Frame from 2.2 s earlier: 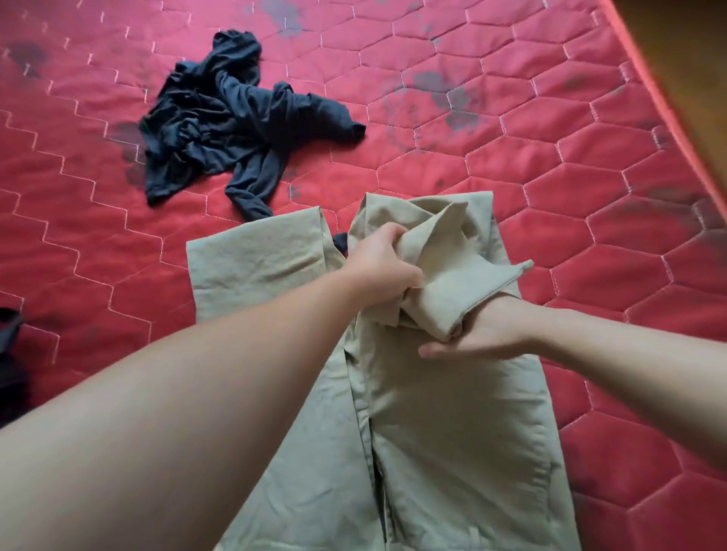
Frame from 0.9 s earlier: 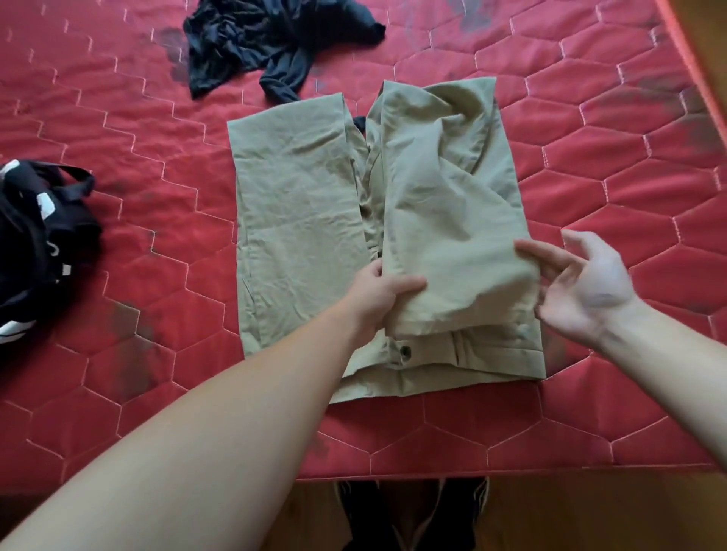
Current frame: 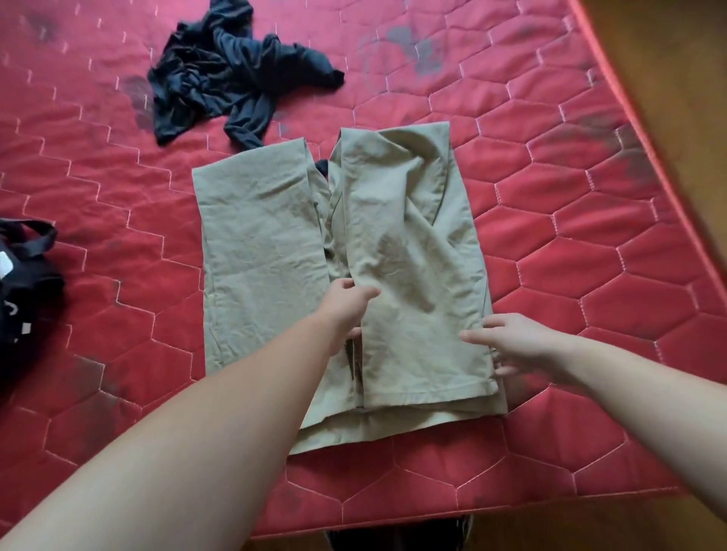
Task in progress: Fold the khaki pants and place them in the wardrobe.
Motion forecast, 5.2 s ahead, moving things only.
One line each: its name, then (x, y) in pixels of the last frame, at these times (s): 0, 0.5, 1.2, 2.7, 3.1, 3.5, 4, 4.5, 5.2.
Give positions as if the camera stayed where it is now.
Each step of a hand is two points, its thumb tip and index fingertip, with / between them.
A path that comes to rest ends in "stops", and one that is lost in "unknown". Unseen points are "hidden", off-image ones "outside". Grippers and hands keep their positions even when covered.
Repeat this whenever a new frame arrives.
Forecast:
khaki pants: (352, 273) (353, 283) (361, 259) (367, 252) (365, 259) (361, 259) (353, 271) (343, 264) (334, 251)
left hand: (383, 287)/(367, 283) (380, 196)/(371, 215) (361, 125)/(364, 132) (363, 137)/(350, 122) (361, 144)/(361, 139) (348, 166)/(341, 153) (226, 194)/(193, 188) (211, 186)/(216, 196) (202, 191)/(206, 198)
right hand: (455, 337)/(459, 341) (439, 211)/(429, 237) (434, 115)/(433, 126) (457, 101)/(464, 100) (444, 132)/(449, 133) (426, 148)/(435, 118) (313, 165)/(309, 168) (290, 164)/(304, 160) (274, 136)/(280, 131)

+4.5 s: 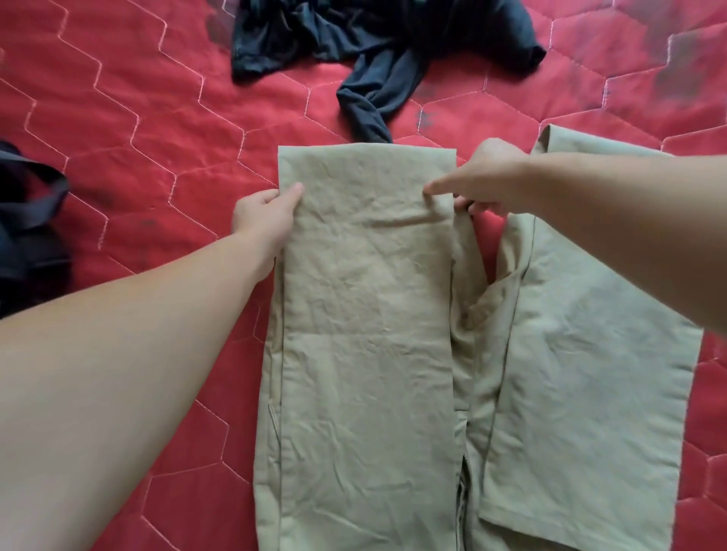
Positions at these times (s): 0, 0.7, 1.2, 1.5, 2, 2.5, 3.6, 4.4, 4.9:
khaki pants: (460, 369) (458, 352) (443, 339) (443, 342) (445, 350) (462, 366) (476, 370) (481, 387) (475, 404)
left hand: (303, 185)/(304, 201) (288, 191)/(289, 197) (264, 190)/(270, 195) (274, 212)/(279, 212) (292, 259)/(265, 251) (324, 431)/(292, 368) outside/(488, 529) (494, 519)/(504, 499) outside
right hand: (428, 192)/(452, 193) (422, 142)/(434, 138) (405, 161)/(392, 147) (399, 175)/(409, 166) (430, 321)/(420, 275) (458, 485)/(459, 417) outside outside outside

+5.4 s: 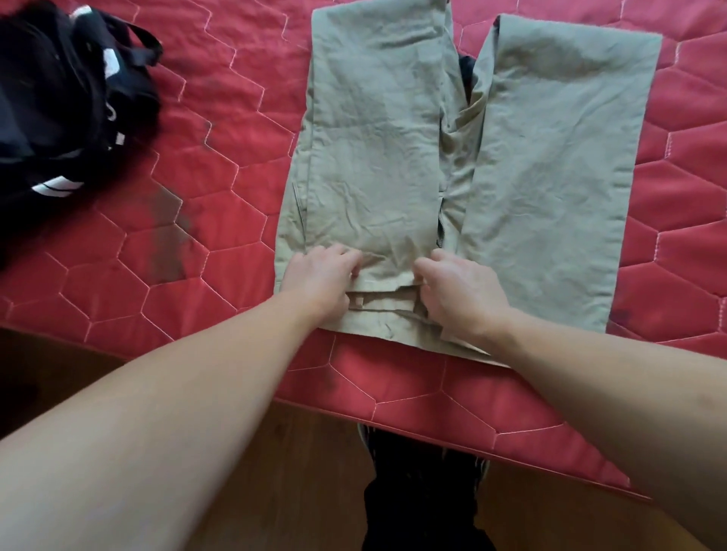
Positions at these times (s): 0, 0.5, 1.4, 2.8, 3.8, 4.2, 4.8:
khaki pants: (454, 182) (458, 188) (466, 183) (365, 170) (355, 223) (353, 193) (320, 100)
left hand: (343, 286)/(358, 268) (335, 319)/(330, 309) (579, 281)/(566, 300) (308, 286)/(308, 278) (293, 348)/(292, 343) (280, 297)/(278, 286) (261, 158)/(261, 131)
right hand: (429, 276)/(422, 272) (399, 323)/(402, 323) (571, 295)/(564, 299) (403, 270)/(434, 248) (392, 374)/(397, 375) (401, 293)/(421, 279) (408, 140)/(392, 129)

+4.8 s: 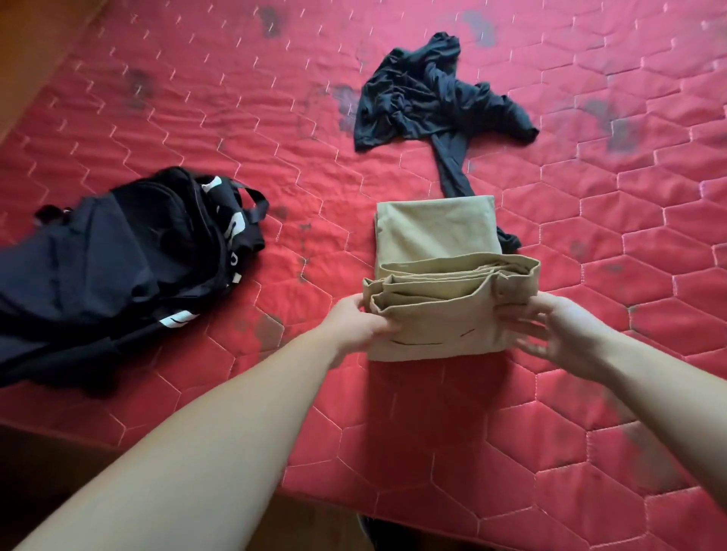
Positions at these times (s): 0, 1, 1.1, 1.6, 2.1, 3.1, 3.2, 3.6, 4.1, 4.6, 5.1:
khaki pants: (443, 284) (446, 254) (446, 250) (443, 253) (440, 254) (438, 263) (438, 264) (440, 265) (439, 249) (446, 231) (443, 233)
left hand: (402, 327)/(400, 306) (399, 204)/(394, 227) (395, 201)/(388, 222) (390, 212)/(380, 237) (406, 219)/(396, 210) (422, 271)/(418, 247) (417, 275)/(413, 250) (405, 329)/(406, 276) (400, 289)/(407, 280) (396, 225)/(392, 228) (455, 240)/(448, 207)
right hand: (512, 315)/(495, 303) (494, 208)/(499, 229) (492, 201)/(499, 221) (493, 206)/(494, 231) (467, 221)/(474, 200) (452, 288)/(447, 267) (461, 293)/(456, 271) (492, 346)/(466, 292) (481, 286)/(474, 283) (476, 205)/(478, 209) (454, 190)/(459, 195)

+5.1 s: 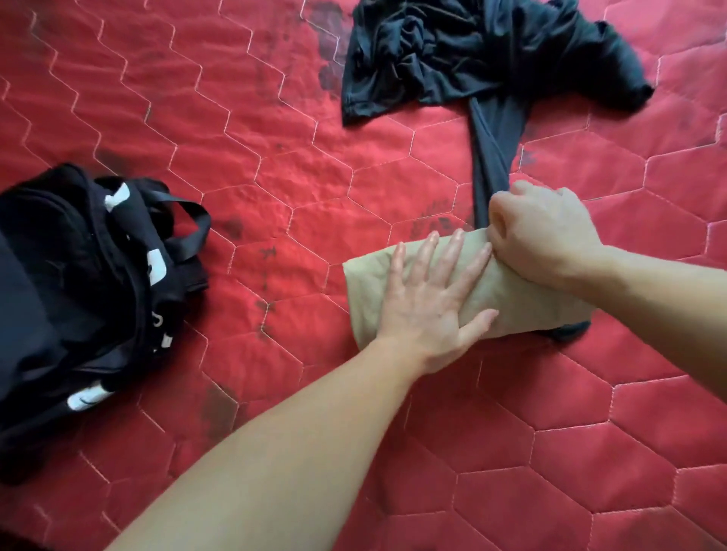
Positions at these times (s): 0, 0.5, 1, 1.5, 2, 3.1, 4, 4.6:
khaki pants: (471, 290) (462, 282) (462, 284) (459, 284) (460, 336) hidden hidden hidden
left hand: (491, 311)/(483, 247) (474, 297)/(451, 236) (469, 292)/(451, 230) (474, 290)/(442, 228) (469, 340)/(431, 344) unknown
right hand: (497, 215)/(504, 223) (475, 272)/(477, 236) (475, 266)/(475, 228) (485, 283)/(485, 246) (458, 357)/(469, 350) unknown

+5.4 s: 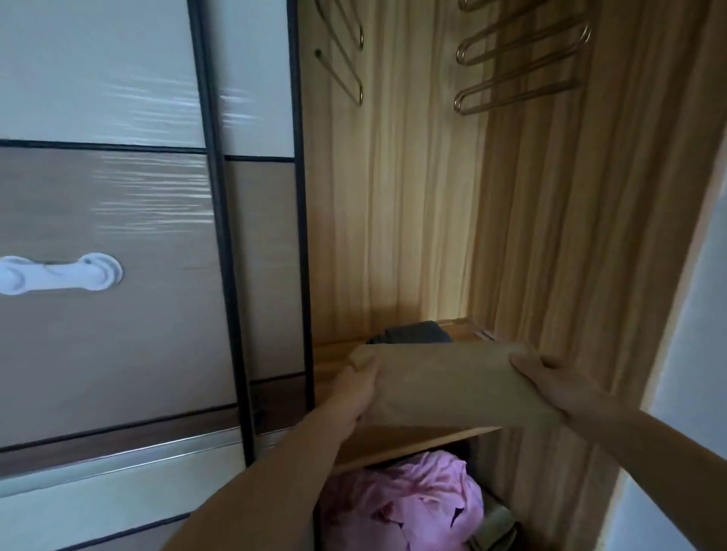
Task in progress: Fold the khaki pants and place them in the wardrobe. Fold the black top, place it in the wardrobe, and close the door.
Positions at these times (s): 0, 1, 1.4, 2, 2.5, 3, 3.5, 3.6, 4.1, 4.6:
khaki pants: (452, 384) (412, 341) (411, 337) (410, 333) (410, 333) hidden hidden hidden hidden hidden
right hand: (508, 351)/(506, 359) (437, 318)/(444, 329) (439, 312)/(443, 324) (429, 323)/(430, 320) (337, 509)/(322, 470) unknown

